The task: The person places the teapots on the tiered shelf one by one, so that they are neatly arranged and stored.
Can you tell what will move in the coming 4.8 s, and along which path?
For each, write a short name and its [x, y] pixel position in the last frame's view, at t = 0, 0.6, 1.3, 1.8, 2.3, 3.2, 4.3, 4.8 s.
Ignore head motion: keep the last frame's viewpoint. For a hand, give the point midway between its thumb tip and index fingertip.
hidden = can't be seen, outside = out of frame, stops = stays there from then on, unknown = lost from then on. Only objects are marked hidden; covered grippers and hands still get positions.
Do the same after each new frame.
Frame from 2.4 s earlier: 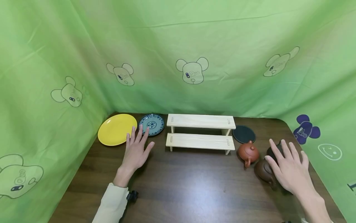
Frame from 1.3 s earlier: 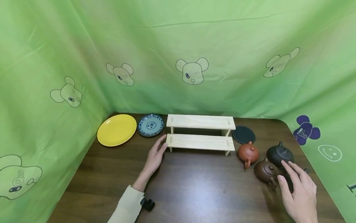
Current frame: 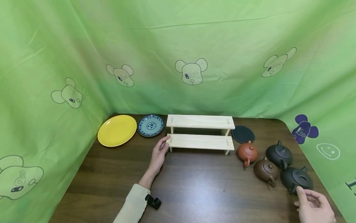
black teapot with arched lid handle: [296, 178] [296, 178] [296, 178] [296, 179] [296, 179] [306, 177] [279, 152] [250, 146]
right hand: [307, 191] [302, 190] [299, 190] [294, 187] [295, 189] [302, 186] [281, 171] [254, 163]

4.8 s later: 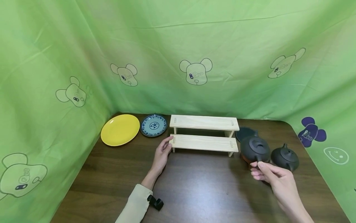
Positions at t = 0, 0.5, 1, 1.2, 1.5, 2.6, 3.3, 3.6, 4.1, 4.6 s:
black teapot with arched lid handle: [255, 149] [236, 141] [224, 134] [220, 133] [214, 129] [195, 123] [189, 119] stops
right hand: [259, 166] [239, 158] [226, 150] [223, 148] [217, 143] [197, 134] [190, 128] [187, 127] stops

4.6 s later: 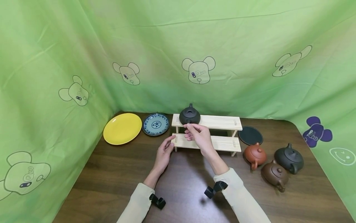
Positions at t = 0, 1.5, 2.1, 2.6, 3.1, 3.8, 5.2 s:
right hand: [188, 126] [196, 129] [209, 129] [221, 134] [236, 142] [249, 152] [285, 157]

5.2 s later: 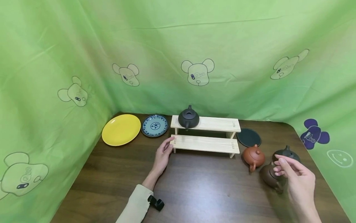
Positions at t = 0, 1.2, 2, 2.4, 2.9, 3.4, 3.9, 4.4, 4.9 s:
right hand: [283, 159] [297, 166] [302, 173] [298, 172] [295, 172] [295, 172] [295, 172] [298, 173] [301, 172]

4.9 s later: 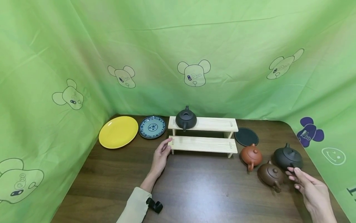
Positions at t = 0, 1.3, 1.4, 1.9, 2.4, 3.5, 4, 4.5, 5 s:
black teapot with knobbed lid: [288, 158] [291, 152] [290, 151] [281, 147] [269, 142] [248, 134] [240, 130] [234, 127] [226, 122]
right hand: [298, 170] [303, 165] [301, 164] [291, 161] [277, 157] [254, 145] [245, 142] [237, 138] [229, 132]

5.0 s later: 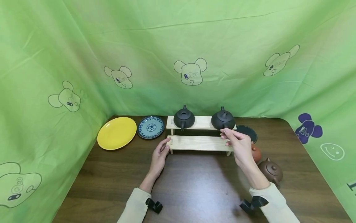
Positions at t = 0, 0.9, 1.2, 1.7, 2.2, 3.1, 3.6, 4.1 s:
right hand: [226, 130] [220, 126] [219, 126] [220, 127] [220, 128] [230, 133] [238, 140] [248, 148]

